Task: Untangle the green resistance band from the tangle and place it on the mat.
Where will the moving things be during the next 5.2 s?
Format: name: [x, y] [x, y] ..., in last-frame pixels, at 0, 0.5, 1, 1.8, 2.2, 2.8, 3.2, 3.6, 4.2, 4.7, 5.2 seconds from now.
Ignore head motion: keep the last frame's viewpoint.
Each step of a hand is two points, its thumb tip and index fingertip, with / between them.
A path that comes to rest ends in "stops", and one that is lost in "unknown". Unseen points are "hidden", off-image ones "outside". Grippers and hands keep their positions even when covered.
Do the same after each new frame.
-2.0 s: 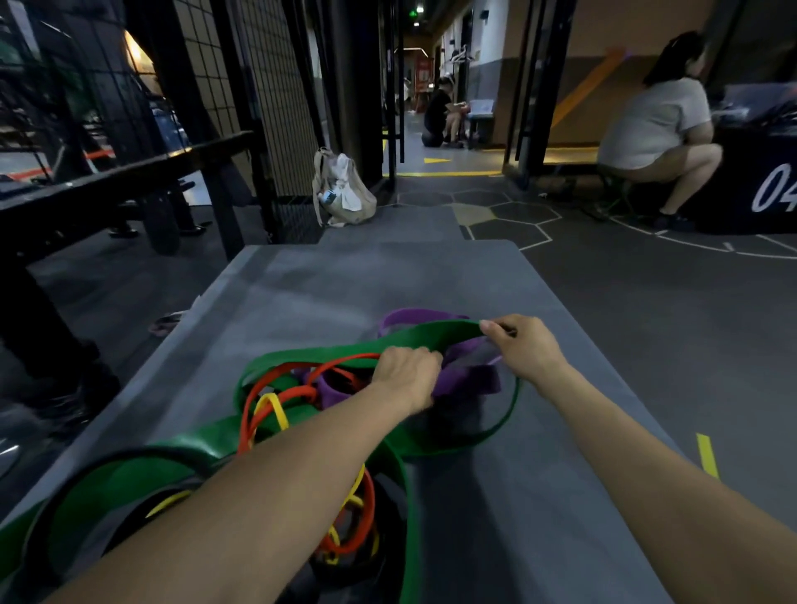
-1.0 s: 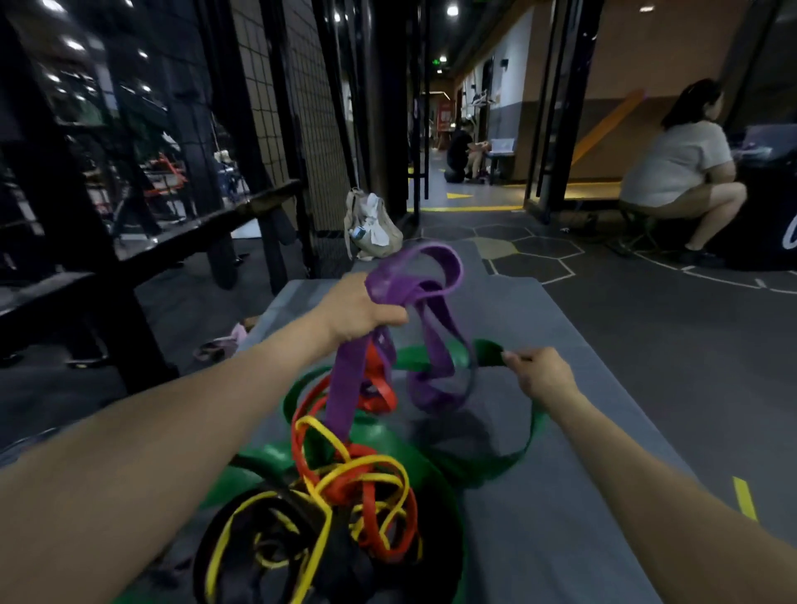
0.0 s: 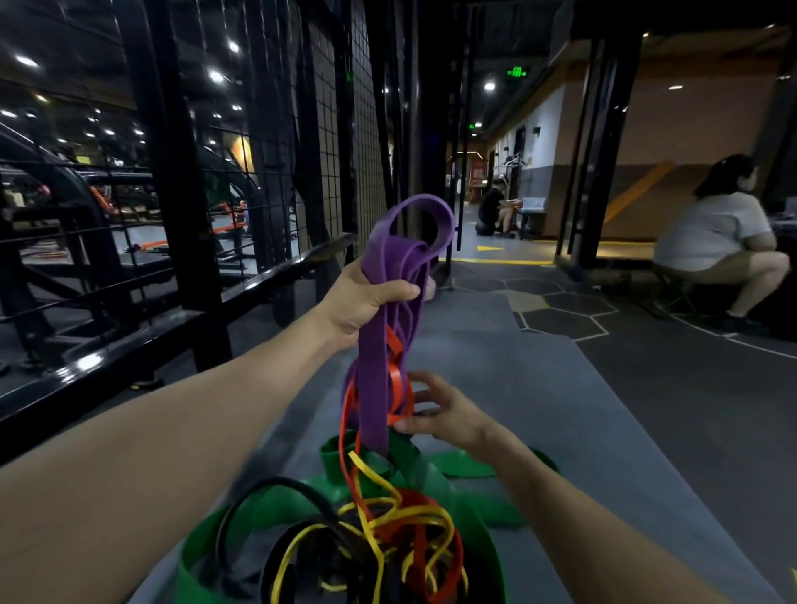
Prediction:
green resistance band: [411, 471] [411, 471] [411, 471] outside outside [414, 406] [391, 355] [420, 350] [439, 406] [419, 399] [424, 408]
purple resistance band: [392, 311] [419, 314] [422, 413] [415, 429] [415, 429] [415, 429] [415, 429] [415, 429] [428, 435] [427, 443] [436, 432]
yellow resistance band: [367, 529] [367, 529] [367, 529] [362, 563] [381, 538] stops
red resistance band: [386, 467] [396, 448] [380, 491] stops
left hand: [416, 296]/[425, 275] [438, 292]/[438, 269] [430, 372]/[394, 356] [421, 568]/[422, 561] outside/[438, 588] [363, 380]/[350, 353] [362, 335]/[350, 336] [413, 337]/[411, 340] [463, 422]/[427, 409] [440, 444]/[424, 434] [480, 460]/[443, 451]
right hand: [393, 423]/[401, 384] [435, 375]/[437, 374] [446, 439]/[448, 444] [471, 597]/[490, 584] [493, 519]/[506, 539] [467, 359]/[478, 377] [428, 411]/[447, 420] [444, 381]/[463, 352] [449, 370]/[458, 372] [459, 380]/[467, 376] [469, 388]/[477, 383]

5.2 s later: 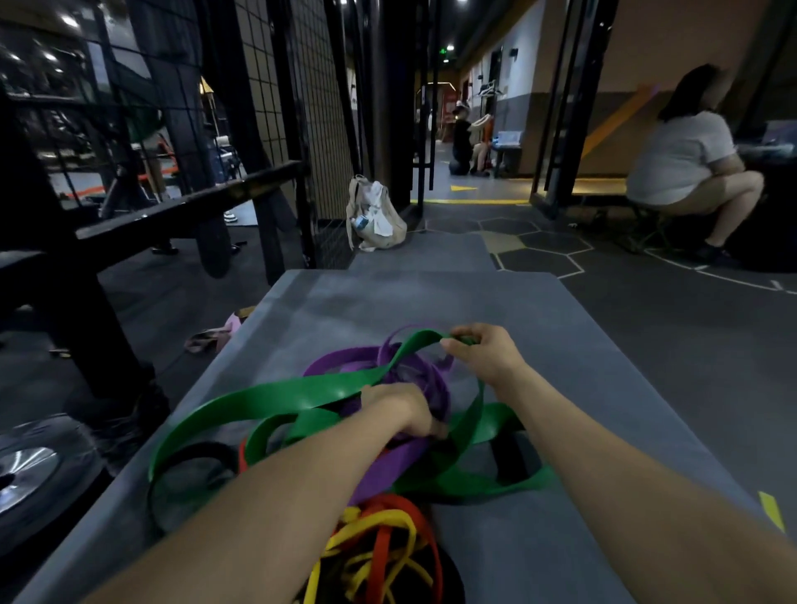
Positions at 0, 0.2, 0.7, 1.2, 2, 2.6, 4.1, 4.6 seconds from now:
green resistance band: [367, 380] [403, 399] [358, 462] [281, 538] [281, 538] [281, 538] [401, 439] [415, 447]
purple resistance band: [398, 399] [388, 417] [340, 305] [264, 228] [313, 165] [474, 71] [248, 425] [248, 425]
left hand: [454, 427]/[409, 416] [424, 415]/[406, 407] [343, 211]/[359, 206] [260, 93]/[272, 99] [258, 164]/[256, 157] [414, 134]/[415, 113] [350, 408]/[337, 379] [349, 457]/[325, 391]
right hand: [440, 339]/[450, 332] [451, 342]/[460, 334] [442, 345]/[457, 354] [359, 363]/[370, 310] [377, 223]/[425, 123] [578, 58]/outside [446, 431]/[452, 399] [469, 407]/[458, 400]

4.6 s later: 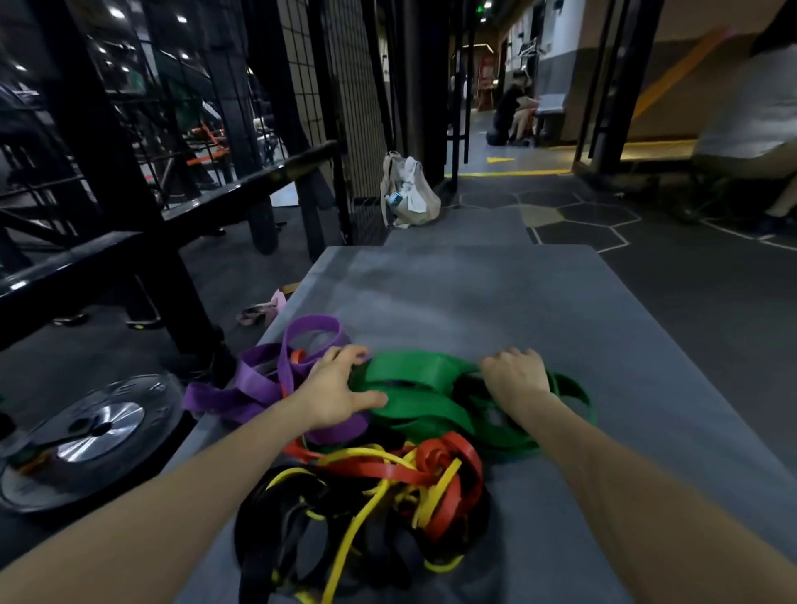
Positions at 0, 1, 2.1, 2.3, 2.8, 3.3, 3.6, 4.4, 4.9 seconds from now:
green resistance band: [448, 396] [540, 402] [596, 468] [582, 464] [539, 407] [512, 421] [506, 440] [447, 397] hidden
left hand: [391, 403]/[369, 351] [328, 255]/[342, 267] [579, 477]/[566, 415] [552, 466]/[538, 437] [467, 307]/[454, 303] [456, 342]/[446, 319] [426, 491]/[451, 409] [392, 169]/[429, 159] outside
right hand: [499, 368]/[489, 363] [788, 310]/outside [761, 466]/[737, 426] [774, 467]/[743, 444] [742, 451]/[697, 434] [750, 459]/[716, 459] [722, 417]/[704, 425] [489, 260]/[524, 206] [406, 133]/[435, 73]

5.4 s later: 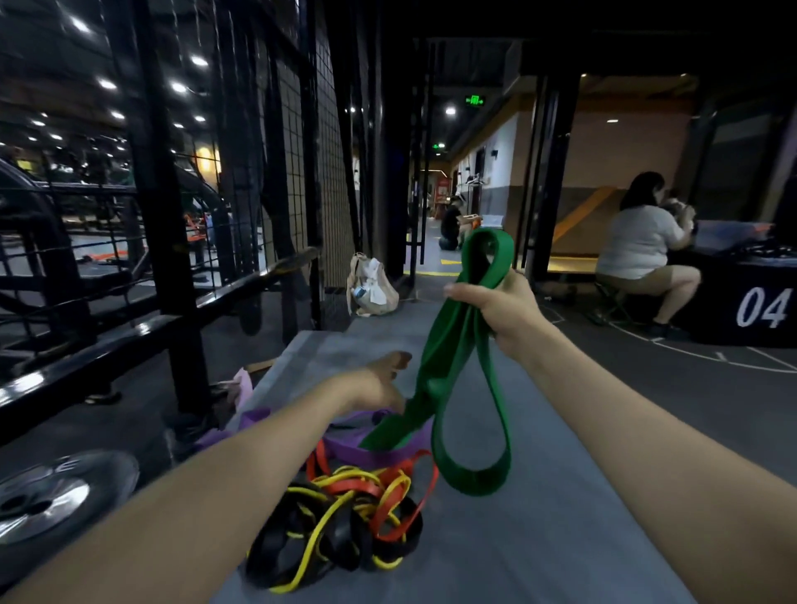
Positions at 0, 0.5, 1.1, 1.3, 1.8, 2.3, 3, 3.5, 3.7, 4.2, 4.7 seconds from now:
green resistance band: [461, 349] [523, 353] [534, 378] [473, 382] [379, 322] [408, 343] [444, 365] [493, 406] [495, 408] [415, 354] [440, 340]
left hand: [404, 407]/[408, 358] [437, 436]/[436, 399] [429, 402]/[423, 405] [399, 334]/[400, 335] [357, 271]/[353, 266] [385, 282]/[386, 276] [391, 359]/[382, 336] [417, 462]/[415, 447] [410, 435]/[404, 431] [340, 288]/[337, 297] [381, 280]/[382, 292]
right hand: [443, 290]/[460, 280] [522, 289]/[527, 289] [539, 318]/[548, 316] [485, 341]/[506, 329] [395, 317]/[405, 296] [412, 338]/[411, 323] [440, 346]/[442, 337] [464, 345]/[475, 340] [474, 349]/[490, 347] [413, 298]/[432, 296] [433, 301]/[458, 294]

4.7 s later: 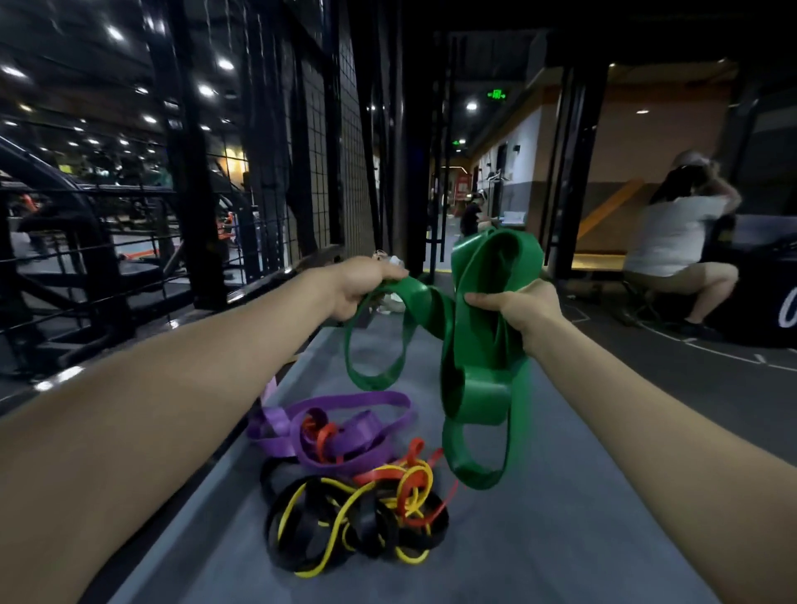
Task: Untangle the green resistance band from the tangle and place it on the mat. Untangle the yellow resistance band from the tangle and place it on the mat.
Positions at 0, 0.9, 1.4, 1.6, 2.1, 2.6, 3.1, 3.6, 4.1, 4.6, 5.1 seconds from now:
green resistance band: [467, 336] [508, 359] [493, 389] [500, 393] [497, 388] [504, 389] stops
yellow resistance band: [355, 507] [355, 507] [355, 507] [355, 507] [355, 507] [355, 507] [373, 510] [370, 518] [380, 494] [382, 479] [395, 502]
red resistance band: [392, 476] [392, 476] [392, 476] [392, 476] [392, 476] [392, 476] [386, 463] [391, 462] [396, 461] [407, 469] [401, 485]
left hand: [407, 276]/[409, 288] [469, 343]/[466, 337] [472, 367]/[445, 376] [480, 373]/[469, 376] [465, 365]/[445, 357] [414, 400]/[406, 390] [353, 497]/[351, 481] [360, 493]/[356, 469] [324, 479]/[329, 474] [294, 466]/[299, 465] [406, 541]/[377, 486]
right hand: [459, 297]/[485, 290] [494, 336]/[528, 319] [494, 376]/[509, 374] [505, 390]/[519, 389] [507, 381]/[520, 373] [458, 402]/[458, 390] [393, 484]/[388, 469] [393, 490]/[384, 460] [414, 468]/[414, 453] [445, 463]/[446, 455] [426, 516]/[437, 485]

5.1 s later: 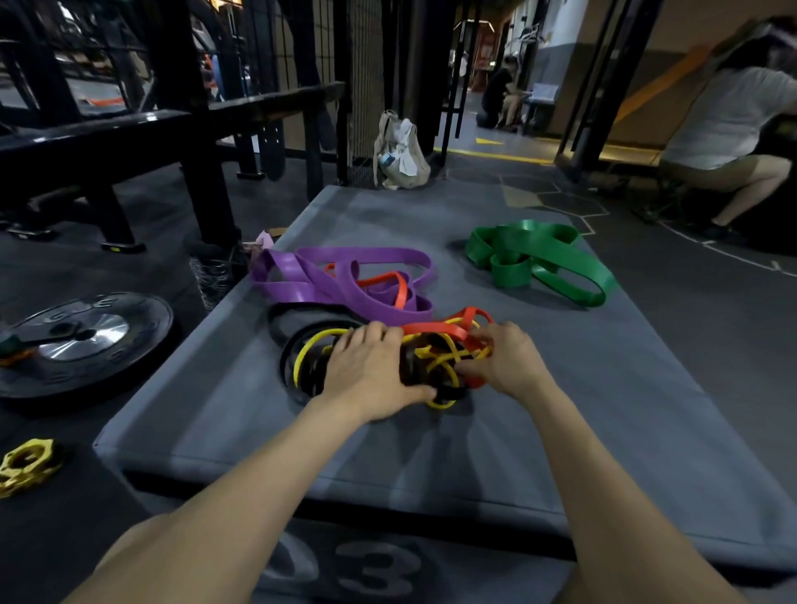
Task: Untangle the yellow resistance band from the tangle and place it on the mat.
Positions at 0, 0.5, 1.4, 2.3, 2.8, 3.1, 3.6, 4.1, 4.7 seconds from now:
yellow resistance band: [405, 361] [388, 364] [370, 359] [372, 344] [372, 344] [384, 357] [403, 364] [405, 356] [383, 333]
red resistance band: [436, 328] [416, 324] [416, 324] [392, 322] [427, 326] stops
black resistance band: [374, 367] [372, 356] [355, 376] [355, 372] [331, 378] [308, 384] [316, 387] [321, 368] [389, 331]
left hand: [436, 385]/[403, 332] [378, 364]/[366, 335] [364, 409]/[360, 343] [248, 311]/[247, 319] [231, 352]/[211, 346] [205, 415]/[203, 395] [195, 420]/[200, 423] [198, 395]/[196, 400] [226, 368]/[239, 372]
right hand: [456, 365]/[467, 338] [395, 389]/[403, 347] [402, 370]/[397, 310] [431, 334]/[421, 316] [312, 384]/[324, 318] [301, 343]/[313, 367] [253, 418]/[253, 371] [275, 331]/[276, 320] [392, 269]/[393, 273]

